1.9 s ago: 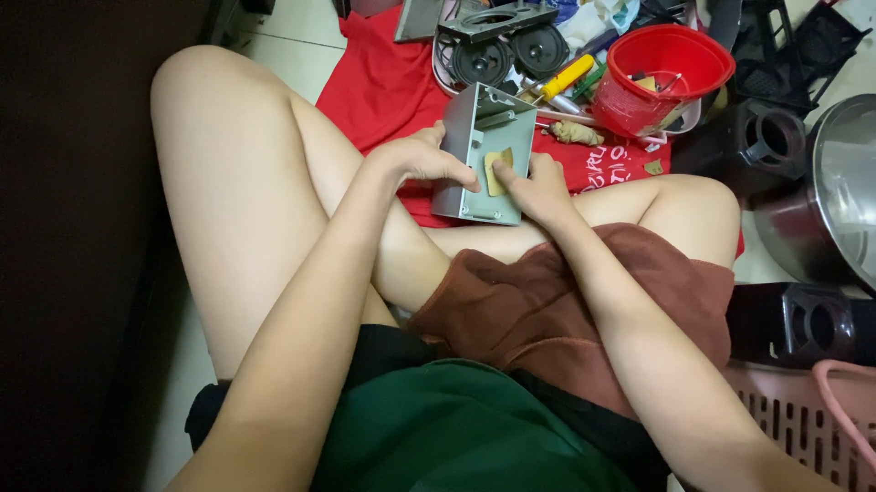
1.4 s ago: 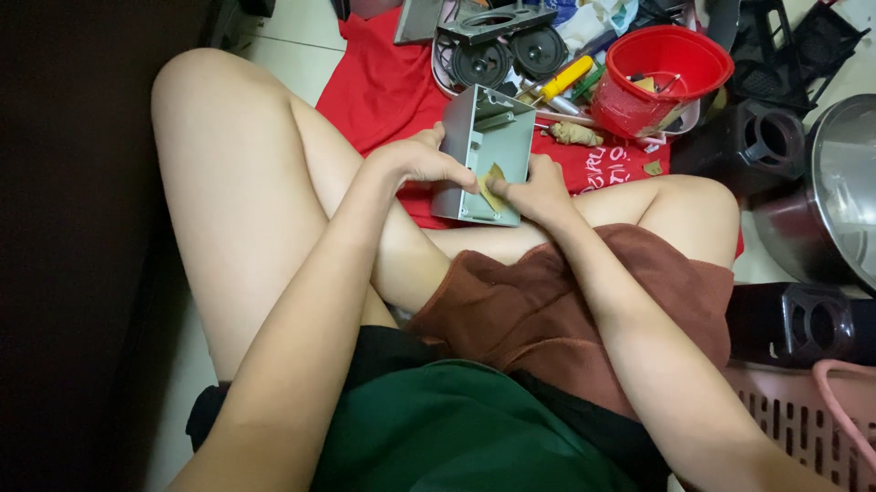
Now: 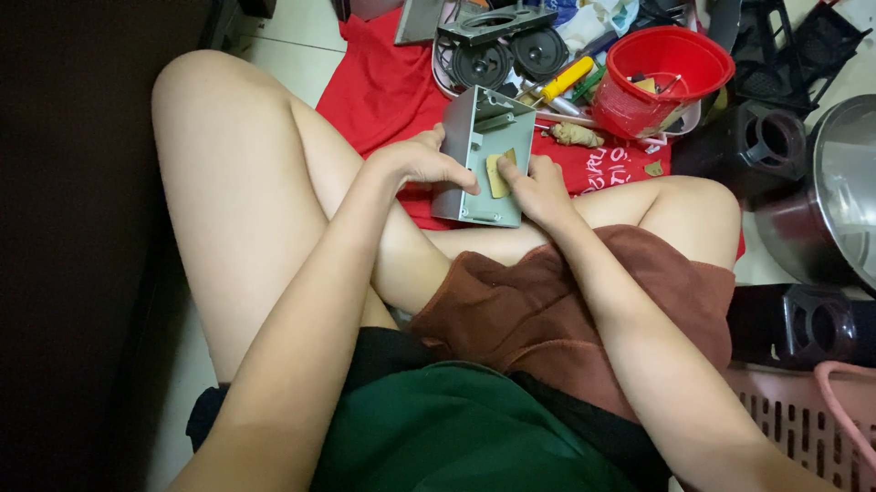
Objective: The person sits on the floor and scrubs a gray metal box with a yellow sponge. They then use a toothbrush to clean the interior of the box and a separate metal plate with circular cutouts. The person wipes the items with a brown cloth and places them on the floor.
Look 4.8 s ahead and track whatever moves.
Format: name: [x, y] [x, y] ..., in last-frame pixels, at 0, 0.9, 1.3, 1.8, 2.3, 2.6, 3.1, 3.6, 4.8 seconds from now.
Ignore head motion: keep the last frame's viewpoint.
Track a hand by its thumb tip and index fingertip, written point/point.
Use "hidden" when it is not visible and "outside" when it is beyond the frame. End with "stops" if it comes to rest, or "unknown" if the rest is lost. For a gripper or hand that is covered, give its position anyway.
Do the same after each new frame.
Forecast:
yellow sponge piece: [501, 174] [500, 181] [497, 192] [505, 169] [495, 183] [512, 163] [517, 161] hidden hidden
right hand: [501, 162]/[506, 187] [502, 174]/[510, 167] [495, 191]/[509, 174] [502, 160]/[513, 163] [499, 181]/[510, 176] [512, 153]/[517, 162] [522, 151]/[529, 158] [485, 189]/[481, 185] [466, 174]/[483, 168]

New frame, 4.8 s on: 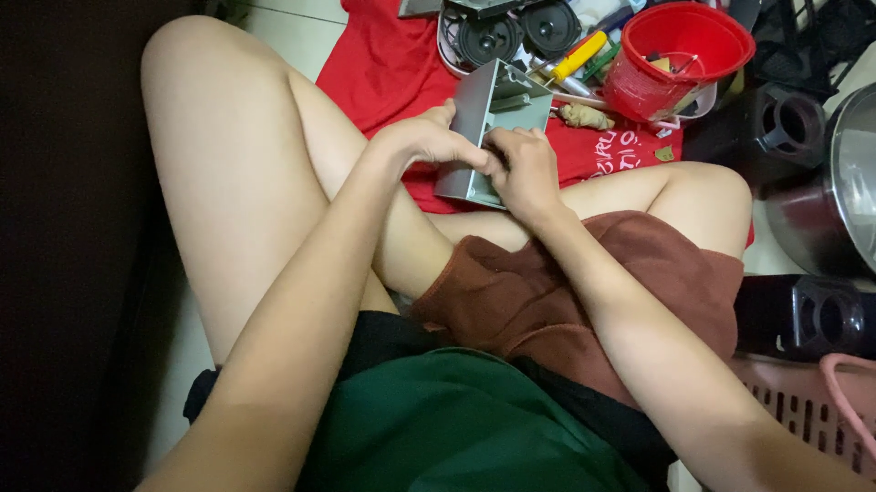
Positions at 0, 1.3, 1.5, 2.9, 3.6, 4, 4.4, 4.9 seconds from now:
right hand: [472, 158]/[488, 153] [477, 155]/[493, 172] [484, 157]/[490, 164] stops

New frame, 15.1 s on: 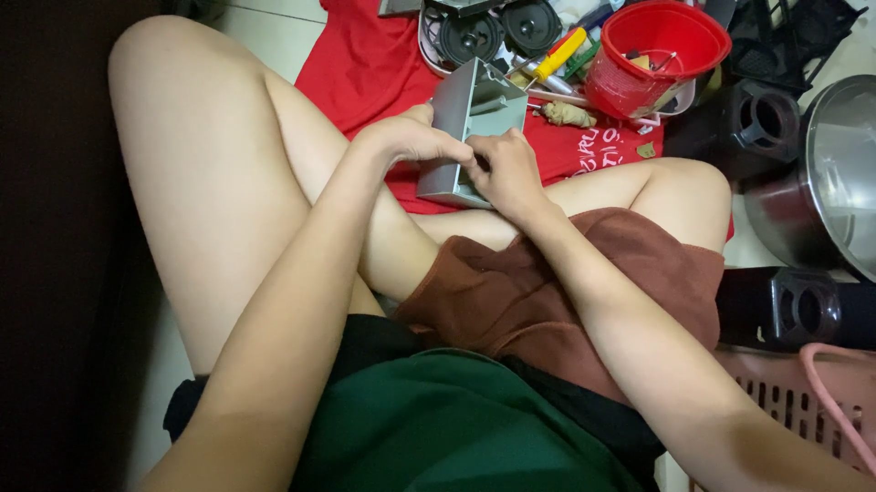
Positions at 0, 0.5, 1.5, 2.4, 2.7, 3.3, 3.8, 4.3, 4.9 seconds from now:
gray metal box: [472, 127] [472, 128] [472, 127] [469, 128] [473, 134] [435, 131] [482, 175] [479, 177] [475, 178]
yellow sponge piece: hidden hidden hidden [469, 151] [543, 152] [538, 189] [473, 215] [477, 220] [497, 202]
left hand: [476, 165]/[439, 124] [476, 164]/[437, 123] [476, 166]/[436, 120] [470, 165]/[431, 128] [459, 159]/[441, 105] [441, 202]/[445, 205] [451, 163]/[473, 156] [463, 147]/[463, 202] [455, 145]/[452, 206]
right hand: [468, 154]/[477, 168] [466, 157]/[478, 171] [460, 149]/[471, 167] [473, 138]/[475, 133] [548, 156]/[554, 144] [537, 187]/[543, 194] [466, 215]/[484, 210] [474, 206]/[494, 208] [496, 196]/[518, 204]

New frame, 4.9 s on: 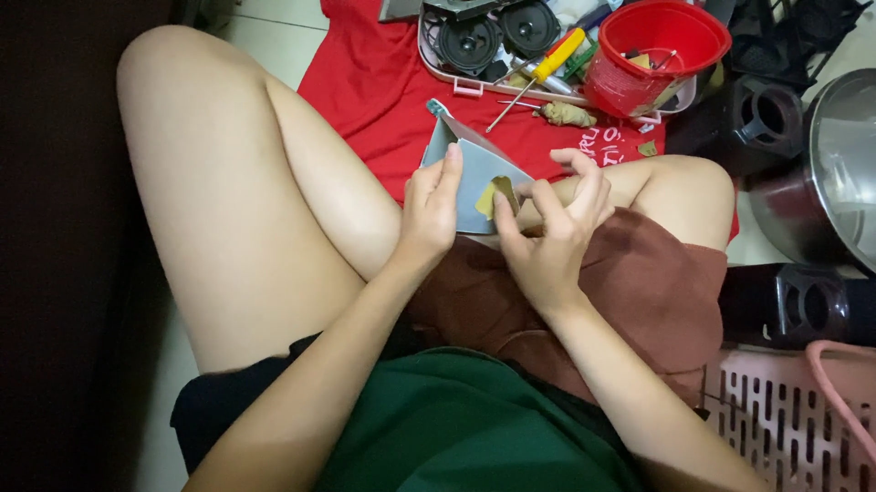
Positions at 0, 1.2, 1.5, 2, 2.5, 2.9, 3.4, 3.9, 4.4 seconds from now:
yellow sponge piece: [495, 198] [485, 208] [480, 206] [503, 193] [468, 217] [475, 218] [498, 206] [474, 227] [479, 217]
right hand: [495, 192]/[516, 199] [490, 202]/[507, 211] [487, 196]/[506, 209] [507, 187]/[524, 222] [465, 219]/[483, 244] [491, 207]/[504, 235] [520, 195]/[527, 227] [488, 213]/[502, 247] [491, 208]/[501, 239]

